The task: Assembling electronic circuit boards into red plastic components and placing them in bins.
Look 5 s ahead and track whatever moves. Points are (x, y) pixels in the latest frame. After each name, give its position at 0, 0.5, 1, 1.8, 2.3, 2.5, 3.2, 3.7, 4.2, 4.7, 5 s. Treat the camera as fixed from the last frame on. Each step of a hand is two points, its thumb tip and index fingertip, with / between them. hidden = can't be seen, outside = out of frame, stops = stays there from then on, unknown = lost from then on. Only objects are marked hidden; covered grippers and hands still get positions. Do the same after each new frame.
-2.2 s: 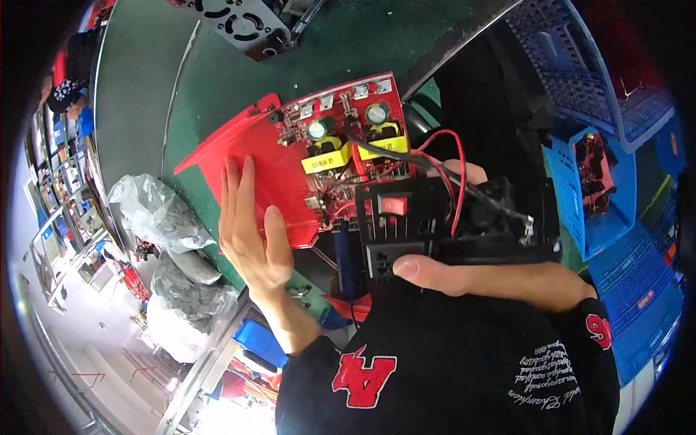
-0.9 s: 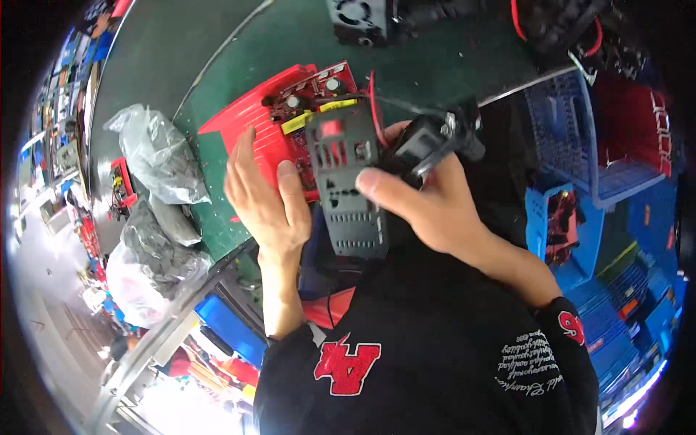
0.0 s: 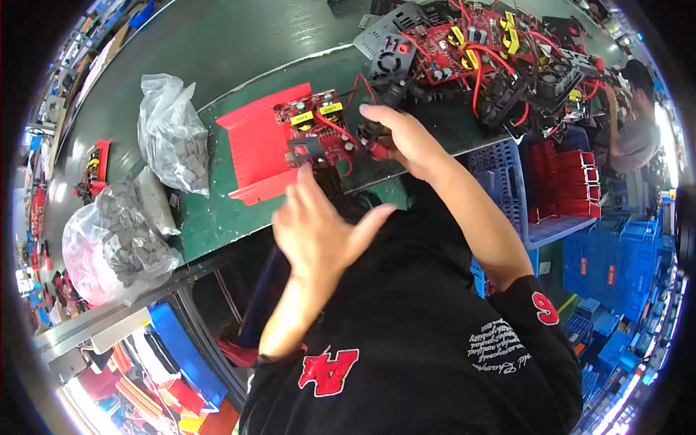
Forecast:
red ribbed housing: (269, 147) (269, 147) (269, 147) (288, 155) (277, 155) (276, 155) (247, 80) outside stops
red circuit board with black end panels: (318, 128) (314, 135) (322, 128) (312, 130) (285, 143) (282, 142) (253, 64) outside hidden hidden hidden
red circuit board with black end panels: hidden hidden hidden hidden outside outside outside outside (347, 153) (361, 157) (385, 178)
left hand: (364, 195)/(302, 164) (241, 139)/(236, 129) (320, 176)/(322, 162) (291, 154)/(284, 142) (241, 175)/(236, 186) (246, 201)/(268, 211) (268, 95)/(290, 95) outside/(298, 3) (268, 197)/(284, 196) (344, 183)/(309, 143) (301, 147)/(293, 141)
right hand: (366, 110)/(360, 121) (363, 119)/(359, 118) (360, 129)/(363, 127) (357, 141)/(353, 134) (328, 141)/(326, 134) (348, 158)/(365, 136) outside unknown

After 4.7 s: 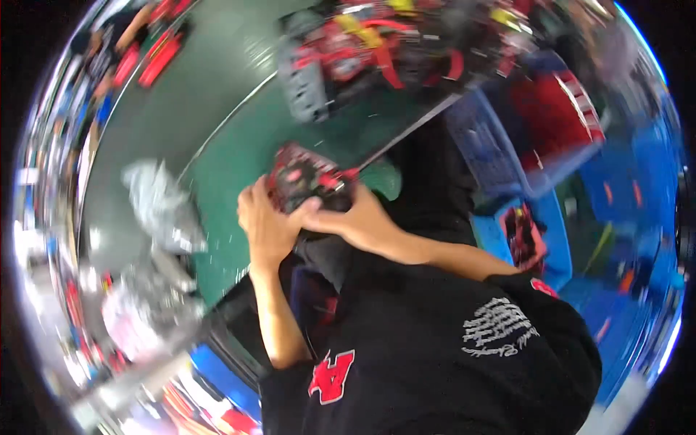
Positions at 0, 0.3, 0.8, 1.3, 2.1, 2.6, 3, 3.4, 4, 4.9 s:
red circuit board with black end panels: (304, 179) (326, 192) (542, 181) (519, 258) (515, 189) (476, 196) (473, 222) (457, 206) (417, 190) (347, 178)
red ribbed housing: hidden (534, 150) (534, 150) (542, 144) (249, 208) (262, 206) (259, 219) (259, 198) (259, 191) (252, 196)
left hand: (309, 204)/(270, 180) (261, 188)/(259, 181) (511, 138)/(509, 161) (532, 150)/(528, 146) (266, 258)/(271, 257) (243, 237)/(227, 244) (227, 228)/(222, 250) (227, 226)/(204, 248) (222, 168)/(225, 152) (250, 207)/(231, 176)
right hand: (310, 218)/(318, 181) (317, 235)/(317, 199) (544, 232)/(539, 201) (532, 269)/(532, 265) (525, 154)/(501, 173) (482, 187)/(467, 197) (523, 223)/(519, 212) (469, 143)/(440, 144) (466, 171)/(439, 156) (400, 197)/(383, 159)

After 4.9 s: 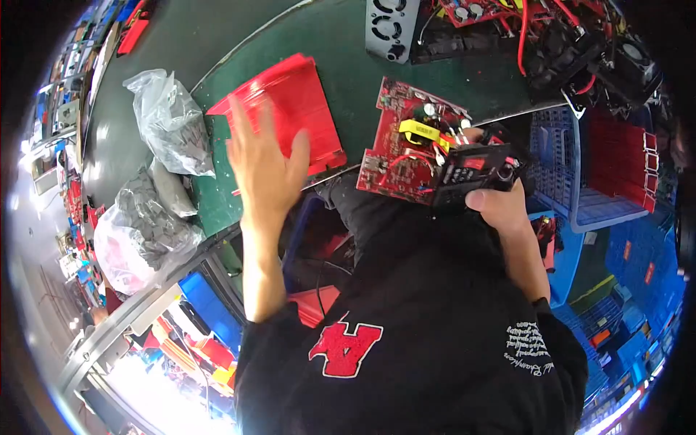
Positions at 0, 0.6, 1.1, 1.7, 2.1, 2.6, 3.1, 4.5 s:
red circuit board with black end panels: (413, 141) (397, 145) (395, 145) (393, 148) (391, 151) (406, 141) (403, 140) (359, 140)
red ribbed housing: (283, 122) (297, 133) (300, 133) (304, 134) (310, 134) (325, 129) (327, 128) (311, 134)
left hand: (277, 134)/(261, 91) (290, 166)/(296, 109) (289, 166)/(298, 109) (290, 165)/(299, 107) (291, 166)/(300, 107) (291, 169)/(303, 110) (291, 172)/(302, 111) (302, 155)/(291, 117)
right hand: (470, 196)/(461, 132) (426, 210)/(425, 153) (424, 212)/(426, 157) (425, 214)/(427, 155) (424, 224)/(416, 162) (416, 230)/(415, 174) (411, 225)/(411, 167) (382, 184)/(385, 131)

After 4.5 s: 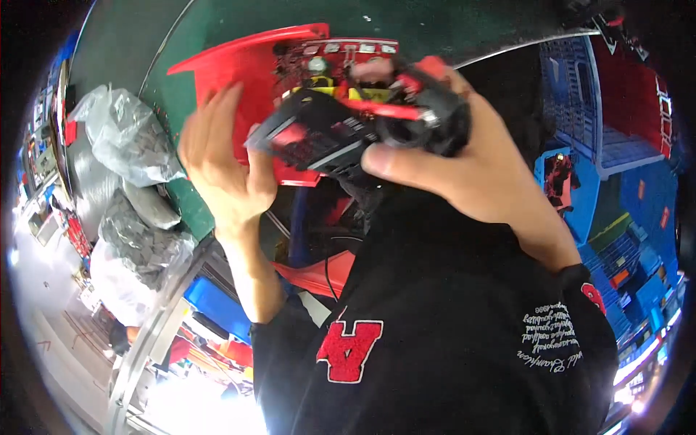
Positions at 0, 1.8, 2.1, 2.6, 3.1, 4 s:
red ribbed housing: (256, 103) outside hidden hidden hidden hidden
left hand: (269, 128)/(245, 85) (121, 2)/outside outside (309, 80)/(290, 80) (458, 112)/(447, 105) (353, 190)/(331, 68)
right hand: (381, 146)/(371, 73) (483, 91)/(489, 78) (599, 102)/(606, 100) (665, 131)/(654, 137) (646, 137)/(647, 143) (628, 297)/(622, 311)

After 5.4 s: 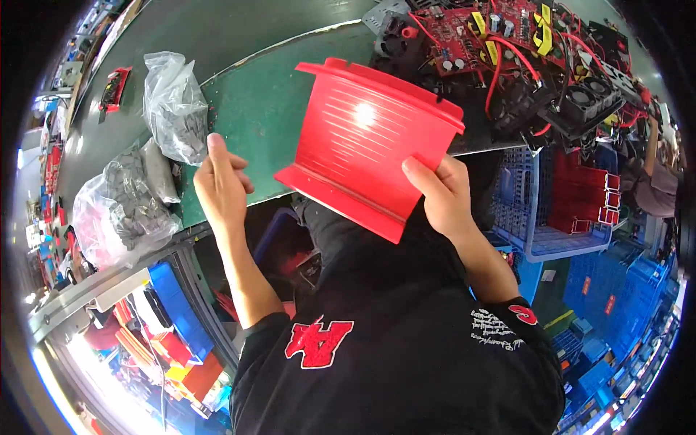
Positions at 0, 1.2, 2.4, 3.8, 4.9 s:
red ribbed housing: (368, 147) (354, 187) (357, 201) (289, 102) (289, 105)
red circuit board with black socket panel and fan: (522, 27) hidden hidden (524, 25) (582, 6)
left hand: (226, 141)/(230, 148) (295, 141)/(302, 119) (325, 144)/(331, 126) (299, 149)/(296, 137) (309, 56)/(395, 36)
right hand: (413, 161)/(399, 158) (391, 160)/(371, 152) (379, 178)/(357, 168) (584, 79)/(553, 106) unknown

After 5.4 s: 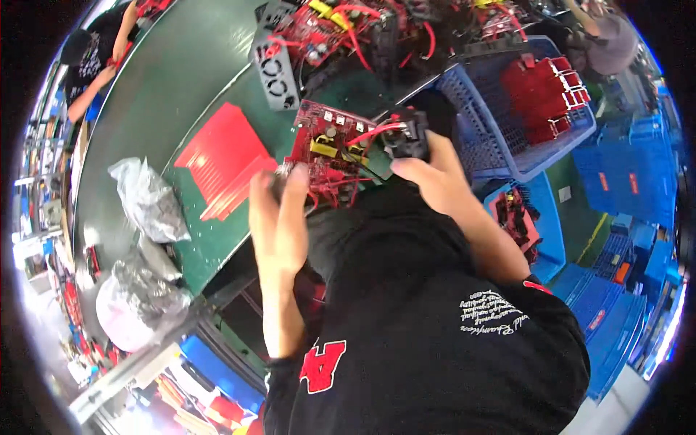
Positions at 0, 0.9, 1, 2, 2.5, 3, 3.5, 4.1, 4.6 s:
red ribbed housing: (226, 161) (226, 161) (226, 161) (240, 194) (239, 174) (232, 184) stops
red circuit board with black socket panel and fan: (329, 152) (345, 183) (356, 175) (306, 195) (300, 183) (297, 186) (298, 184) (250, 183) (232, 180)
left hand: (301, 169)/(291, 177) (359, 197)/(328, 154) (296, 173)/(294, 165) (229, 197)/(227, 203) (234, 198)/(237, 185) (228, 207)/(234, 174) (227, 209)/(234, 178) (225, 199)/(201, 184) (219, 202)/(254, 204)
right hand: (398, 167)/(386, 144) (392, 190)/(372, 150) (419, 181)/(391, 143) (340, 224)/(332, 179) (336, 225)/(324, 181) (332, 232)/(320, 193) (334, 230)/(318, 189) (281, 178)/(284, 173) (267, 185)/(274, 137)

